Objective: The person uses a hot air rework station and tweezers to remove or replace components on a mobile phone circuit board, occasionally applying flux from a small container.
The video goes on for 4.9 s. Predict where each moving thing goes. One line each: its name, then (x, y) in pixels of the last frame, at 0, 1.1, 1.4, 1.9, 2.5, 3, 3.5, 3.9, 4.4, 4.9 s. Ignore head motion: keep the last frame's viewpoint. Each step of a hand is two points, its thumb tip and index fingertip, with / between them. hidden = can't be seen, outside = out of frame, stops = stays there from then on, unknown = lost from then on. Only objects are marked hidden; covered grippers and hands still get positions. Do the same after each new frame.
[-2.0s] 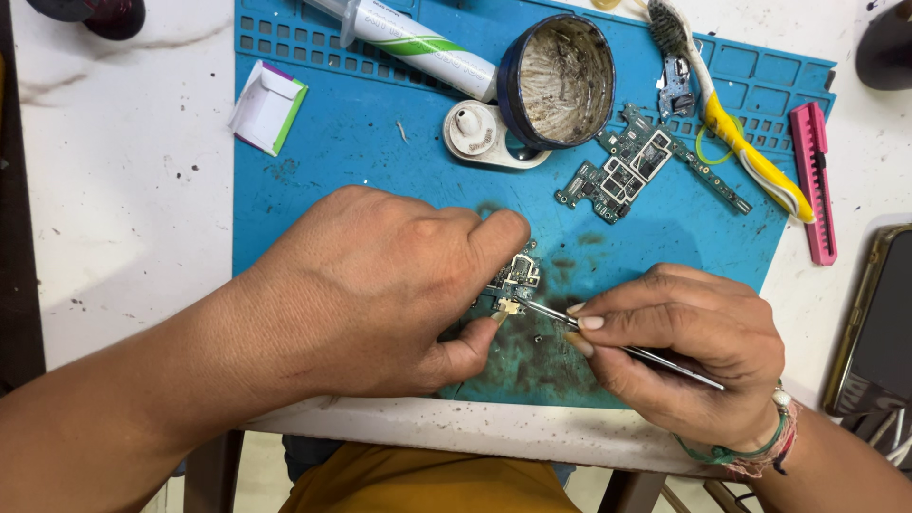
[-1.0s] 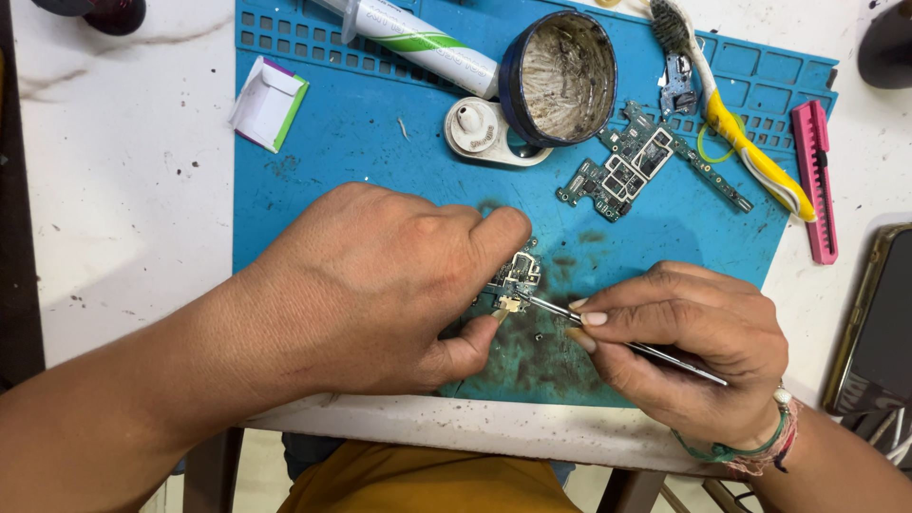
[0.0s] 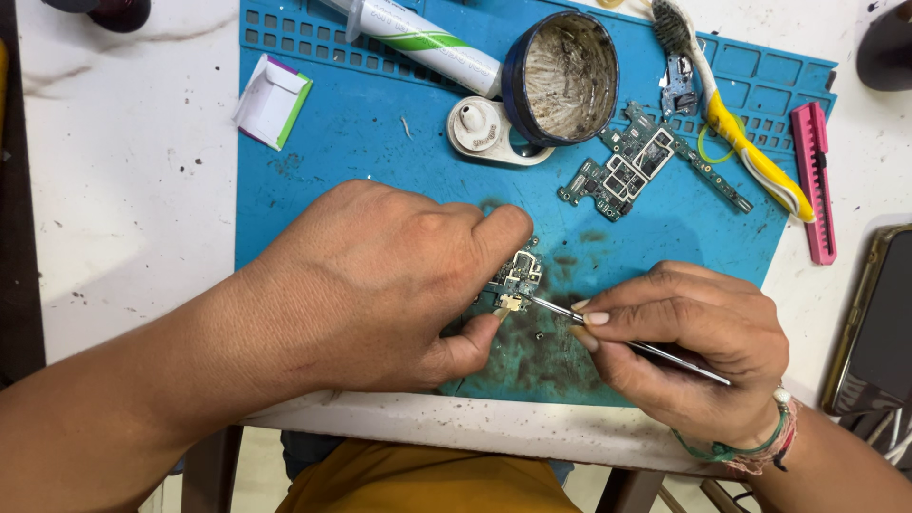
metal tweezers: (626, 338) (622, 340) (622, 337) (671, 322) (718, 310) (681, 307) (670, 299) (669, 300) (678, 290) (671, 290)
left hand: (482, 327)/(474, 259) (482, 326)/(475, 255) (481, 326)/(474, 256) (481, 326)/(474, 252) (473, 325)/(473, 238) (474, 317)/(480, 233) stops
right hand: (598, 337)/(601, 320) (597, 339)/(597, 316) (595, 336)/(597, 316) (631, 309)/(649, 288) (673, 287)/(699, 273) (638, 295)/(652, 282) (633, 294)/(645, 275) (630, 290)/(642, 272) (642, 284)/(654, 270) (634, 286)/(644, 270)

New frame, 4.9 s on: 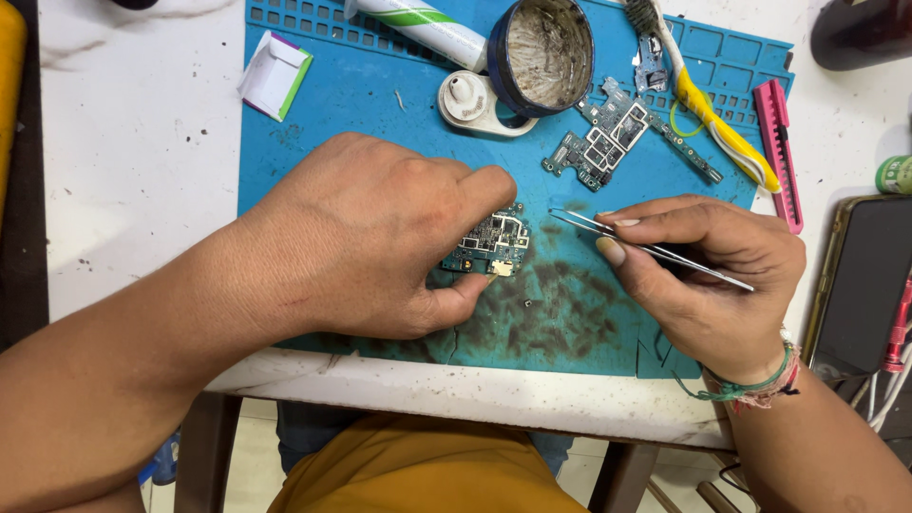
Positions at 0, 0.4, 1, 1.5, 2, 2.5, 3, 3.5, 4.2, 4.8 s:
metal tweezers: (651, 249) (652, 250) (797, 167) (804, 172) (644, 281) (617, 292) stops
left hand: (473, 286)/(476, 209) (472, 286)/(475, 209) (475, 290)/(481, 213) (474, 289)/(480, 216) (474, 290)/(474, 219) (470, 291)/(474, 223) (473, 292)/(479, 221) (472, 290)/(478, 220) (472, 285)/(475, 245) (483, 286)/(468, 266)
right hand: (618, 249)/(625, 233) (618, 250)/(626, 236) (832, 198)/(829, 215) (836, 202)/(831, 218) (621, 282)/(624, 269) (592, 296)/(590, 280) (588, 299)/(582, 282) stops

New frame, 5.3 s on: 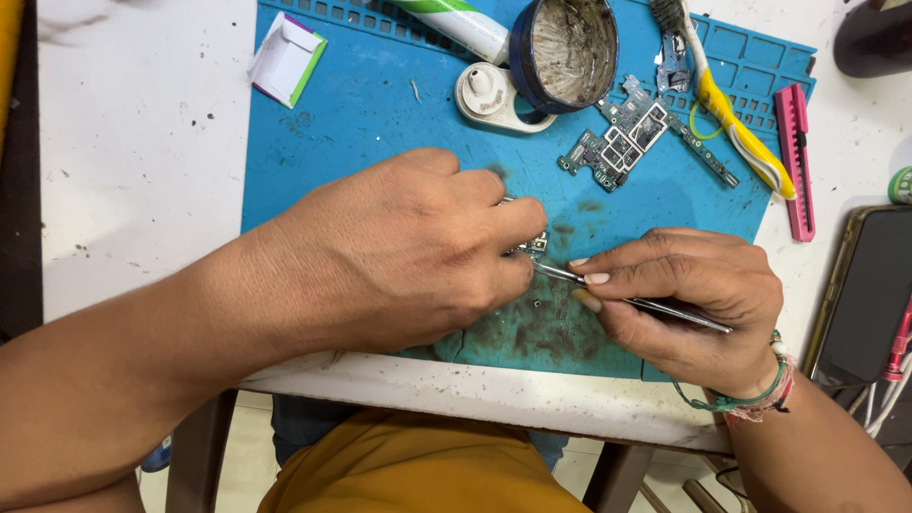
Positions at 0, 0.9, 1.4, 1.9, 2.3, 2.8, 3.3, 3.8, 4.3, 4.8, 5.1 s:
left hand: (490, 270)/(461, 265) (493, 274)/(465, 270) (485, 288)/(491, 236) (487, 288)/(487, 231) (486, 284)/(482, 231) stops

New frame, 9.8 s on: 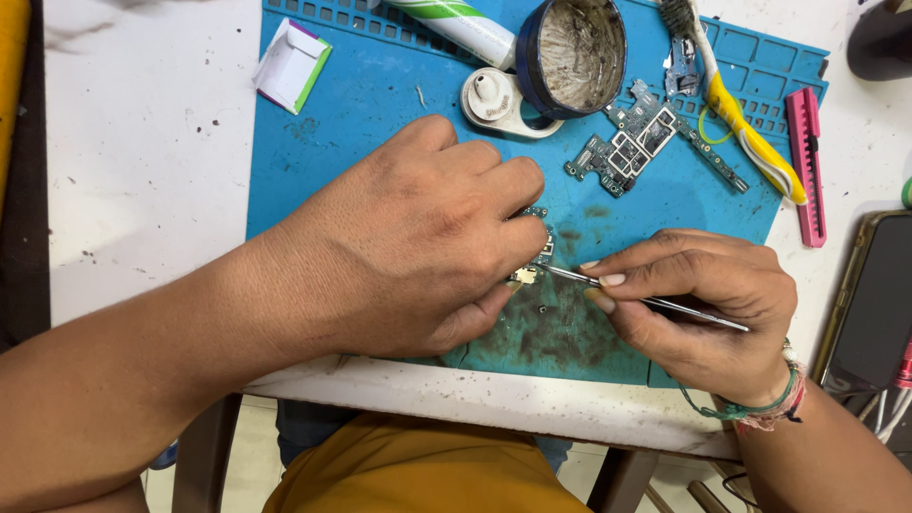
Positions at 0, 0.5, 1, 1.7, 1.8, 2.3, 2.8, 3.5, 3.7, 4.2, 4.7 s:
metal tweezers: (646, 298) (645, 298) (646, 299) (651, 279) (662, 269) (685, 248) (720, 302) (719, 322) (718, 356) (641, 425) hidden
black and yellow hot air gun: hidden hidden hidden hidden hidden hidden outside (98, 365) (252, 399) (659, 490) outside
left hand: (501, 290)/(487, 256) (502, 290)/(489, 257) (501, 290)/(487, 256) (546, 465)/(540, 453) outside outside/(194, 477) outside outside outside outside outside
right hand: (614, 302)/(615, 289) (613, 302)/(615, 290) (614, 302)/(615, 289) (616, 273)/(629, 259) (621, 265)/(633, 251) (635, 230)/(649, 229) (665, 269)/(656, 233) (671, 289)/(659, 253) (626, 366)/(639, 372) (582, 418)/(573, 464) (600, 489)/(649, 502)

